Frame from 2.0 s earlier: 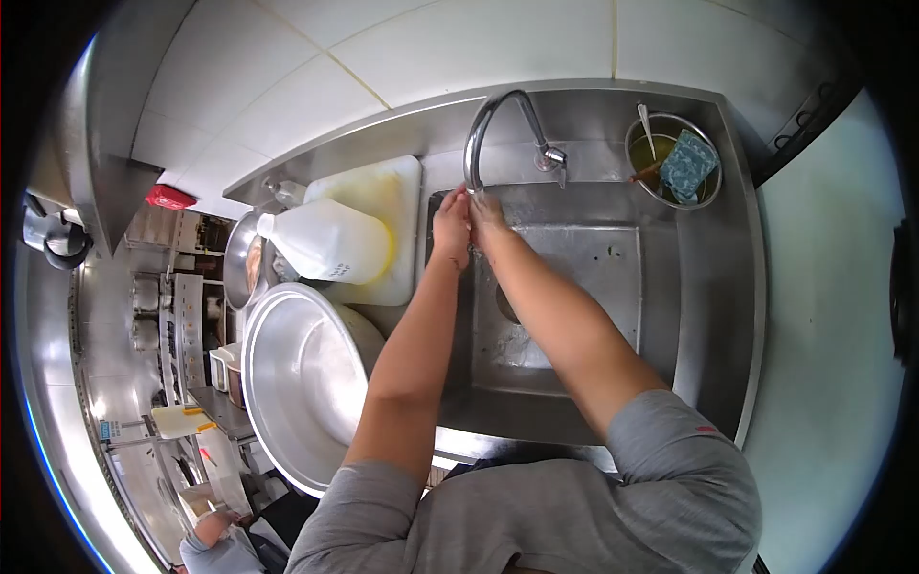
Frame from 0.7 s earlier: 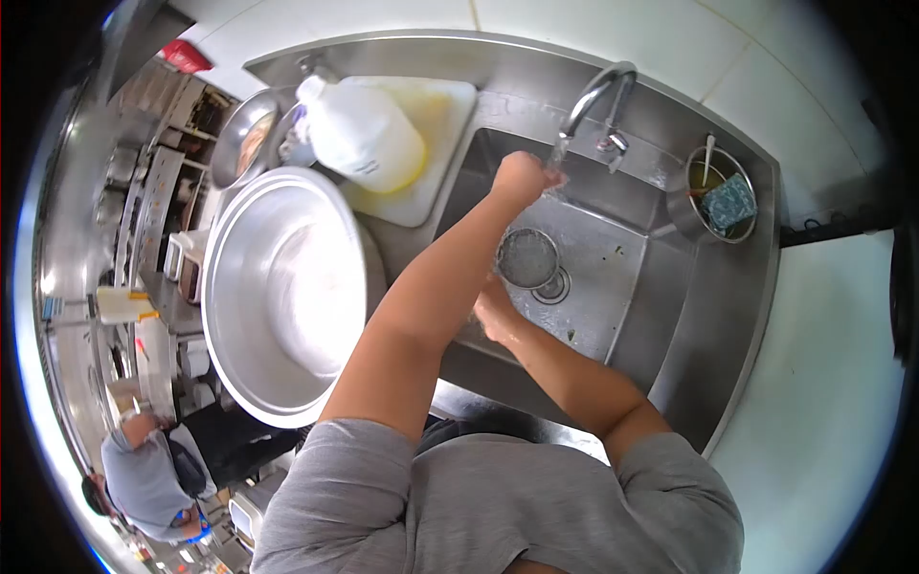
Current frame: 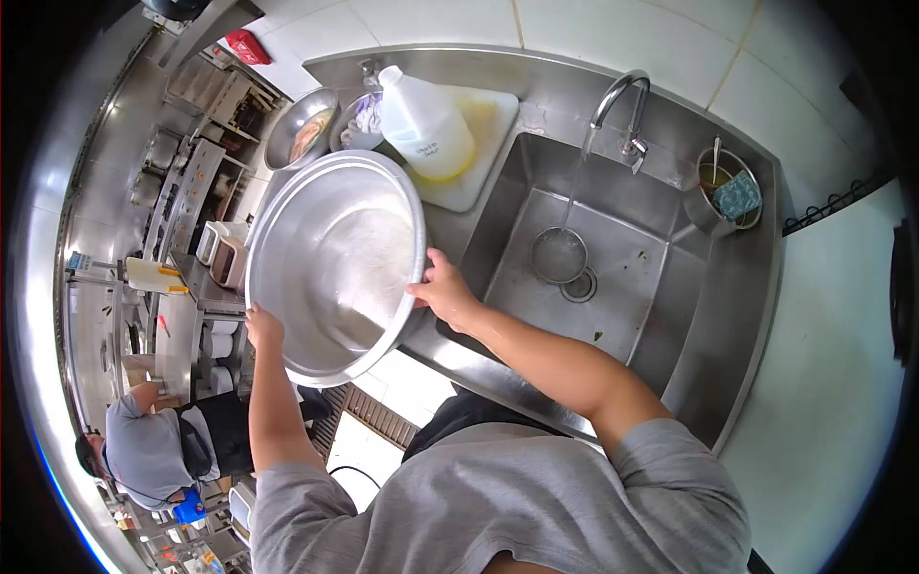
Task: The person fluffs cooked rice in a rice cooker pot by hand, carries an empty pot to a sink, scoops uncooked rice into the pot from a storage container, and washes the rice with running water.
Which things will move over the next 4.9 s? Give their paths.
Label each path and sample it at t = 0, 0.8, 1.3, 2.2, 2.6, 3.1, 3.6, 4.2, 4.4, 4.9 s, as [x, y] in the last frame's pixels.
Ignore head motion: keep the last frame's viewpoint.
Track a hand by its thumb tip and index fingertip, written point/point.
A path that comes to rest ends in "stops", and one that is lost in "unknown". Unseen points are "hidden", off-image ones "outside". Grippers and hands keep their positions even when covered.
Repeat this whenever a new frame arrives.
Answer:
large aluminum rice cooker pot: [336, 267] [535, 323] [581, 273] [580, 275] [586, 295] [582, 273] [586, 278] [574, 292] [573, 294] [588, 282]
left hand: [270, 313]/[252, 301] [408, 285]/[407, 270] [484, 266]/[465, 257] [495, 315]/[500, 298] [487, 331]/[500, 308] [478, 311]/[478, 283] [505, 278]/[512, 283] [496, 299]/[504, 306] [490, 294]/[499, 301] [501, 287]/[499, 287]
right hand: [409, 289]/[426, 252] [667, 390]/[685, 358] [662, 328]/[685, 319] [645, 346]/[664, 351] [619, 461]/[636, 456] [603, 352]/[607, 353] [626, 359]/[629, 361] [607, 364]/[613, 367] [617, 365]/[623, 364] [621, 382]/[617, 372]

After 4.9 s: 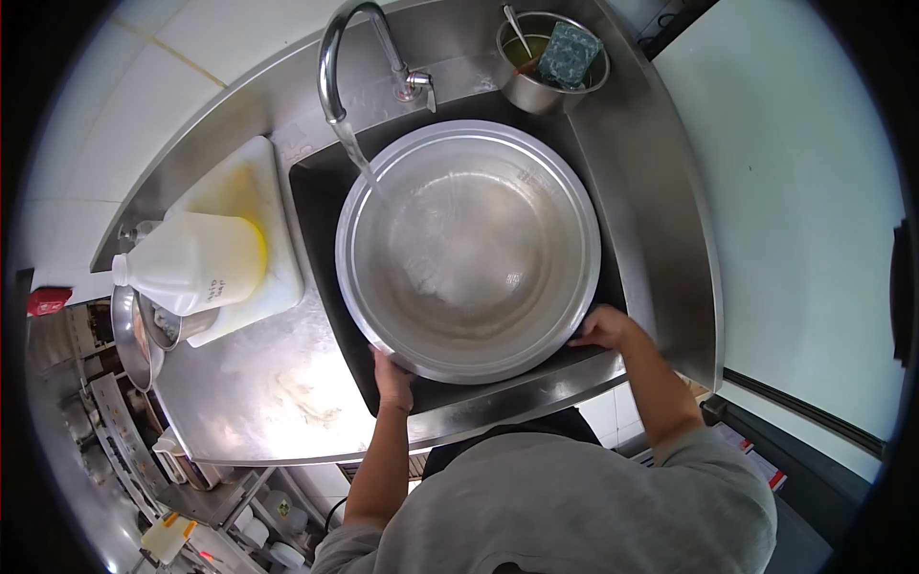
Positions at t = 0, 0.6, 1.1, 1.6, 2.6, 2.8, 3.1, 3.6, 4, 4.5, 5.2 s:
large aluminum rice cooker pot: [468, 253] [452, 249] [455, 257] [575, 373] stops
blue plastic bin lid: [771, 390] [771, 390] [771, 390] [771, 390] [771, 390] [771, 390] [771, 390] [805, 346] [811, 338] [826, 343] [854, 425]
left hand: [392, 343]/[391, 335] [411, 354]/[387, 341] [415, 367]/[385, 354] [450, 376]/[443, 379] [767, 444]/[764, 439] [790, 413]/[787, 409] [817, 396]/[815, 391] [815, 390]/[813, 387] [829, 392]/[827, 388] [806, 363]/[801, 359] [815, 346]/[813, 339]
right hand: [575, 323]/[564, 315] [525, 274]/[519, 271] [565, 277]/[554, 274] [606, 370]/[603, 358] [734, 470]/[733, 465] [754, 442]/[751, 438] [784, 409]/[780, 406] [813, 390]/[810, 383] [824, 383]/[825, 376] [844, 347]/[843, 344] [836, 437]/[839, 426]

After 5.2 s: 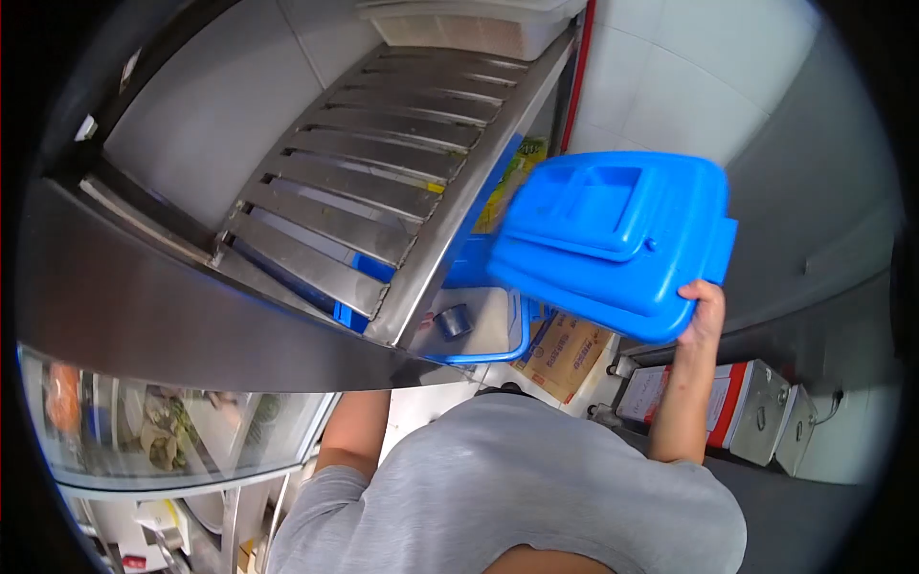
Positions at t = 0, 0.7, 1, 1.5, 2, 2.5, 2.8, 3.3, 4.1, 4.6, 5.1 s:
blue plastic bin lid: [610, 241] [618, 334] [459, 207] [340, 204] [325, 212] stops
small steel scoop cup: [454, 321] [454, 321] [454, 321] [454, 321] [455, 321] [462, 309] [457, 310] [465, 298] [481, 275] [549, 337] [332, 498]
left hand: [394, 297]/[395, 291] [334, 400]/[332, 375] [217, 463]/[212, 427] [196, 479]/[165, 443] [392, 461]/[384, 447] [413, 479]/[405, 473] [425, 484]/[417, 479] [431, 487]/[425, 483] [416, 500]/[412, 497] [385, 535]/[381, 528] outside
right hand: [684, 288]/[678, 250] [791, 427]/[818, 379] [746, 343]/[751, 289] [532, 281]/[511, 258] [429, 322]/[442, 309] [438, 324]/[443, 305] [432, 317]/[421, 296] [434, 319]/[416, 310] [489, 295]/[476, 290] [548, 404]/[537, 372] [327, 552]/[316, 528]

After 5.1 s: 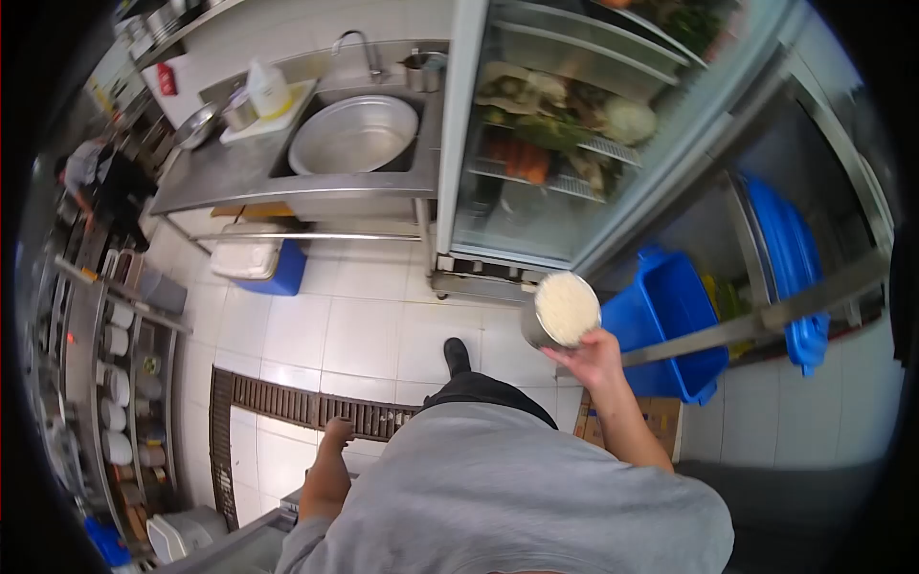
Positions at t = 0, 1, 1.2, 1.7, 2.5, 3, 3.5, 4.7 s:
small steel scoop cup: [561, 311] [366, 46] [343, 156] [706, 367] [642, 309] [661, 341] [724, 325] [391, 107]
left hand: [355, 430]/[352, 426] [308, 387]/[299, 381] [308, 357]/[306, 351] [400, 339]/[399, 333] [511, 413]/[505, 405] [513, 426]/[505, 421] [499, 375]/[492, 370] [318, 446]/[318, 443]
right hand: [587, 337]/[570, 311] [352, 56]/[349, 30] [369, 131]/[382, 112] [689, 415]/[687, 410] [642, 320]/[635, 309] [653, 356]/[649, 346] [714, 365]/[712, 353] [390, 108]/[391, 102]

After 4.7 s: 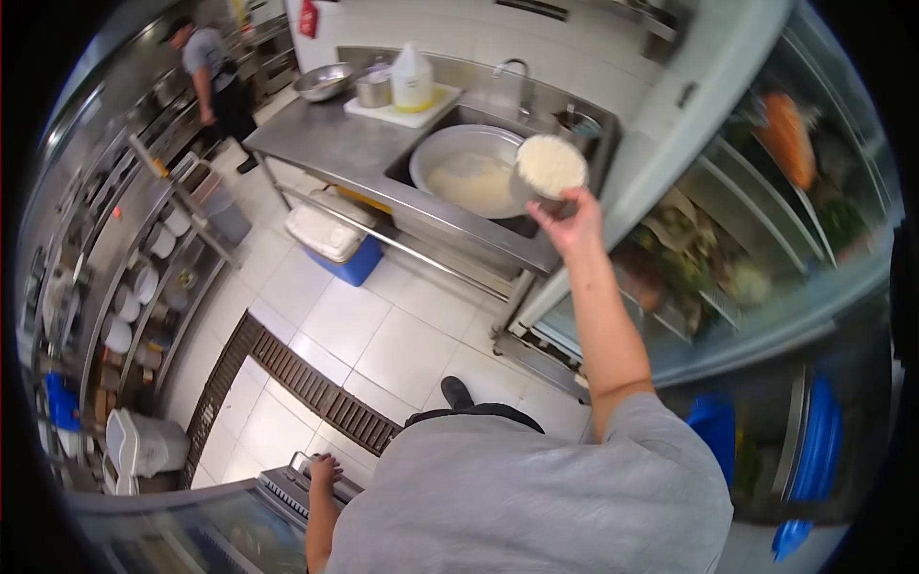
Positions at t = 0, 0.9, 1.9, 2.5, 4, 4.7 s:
small steel scoop cup: [547, 172] [532, 342] [673, 436] [663, 488] [545, 251] [550, 61]
left hand: [336, 459]/[335, 454] [361, 436]/[360, 431] [530, 504]/[524, 499] [518, 518]/[511, 513] [356, 468]/[353, 462] [355, 454]/[353, 450]
right hand: [566, 195]/[565, 184] [558, 356]/[560, 345] [671, 452]/[674, 437] [666, 491]/[665, 477] [570, 277]/[560, 257] [530, 78]/[556, 52]

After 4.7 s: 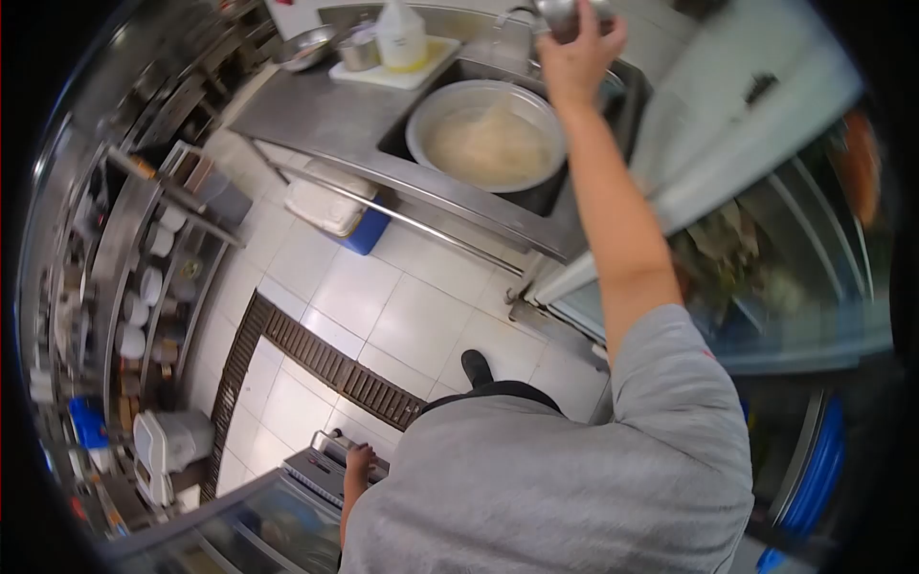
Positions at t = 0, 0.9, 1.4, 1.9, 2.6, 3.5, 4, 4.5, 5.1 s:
left hand: [370, 448]/[369, 442] [391, 405]/[392, 399] [338, 377]/[341, 376] [303, 202]/[305, 200] [472, 147]/[466, 153] [465, 149]/[461, 160] [476, 122]/[476, 121] [478, 85]/[491, 86] [437, 123]/[433, 135]
right hand: [545, 40]/[580, 5] [589, 398]/[589, 393] [452, 185]/[456, 174] [498, 140]/[500, 140] [484, 140]/[500, 150] [484, 152]/[505, 157] [481, 108]/[485, 108] [476, 79]/[475, 83] [535, 109]/[546, 102]

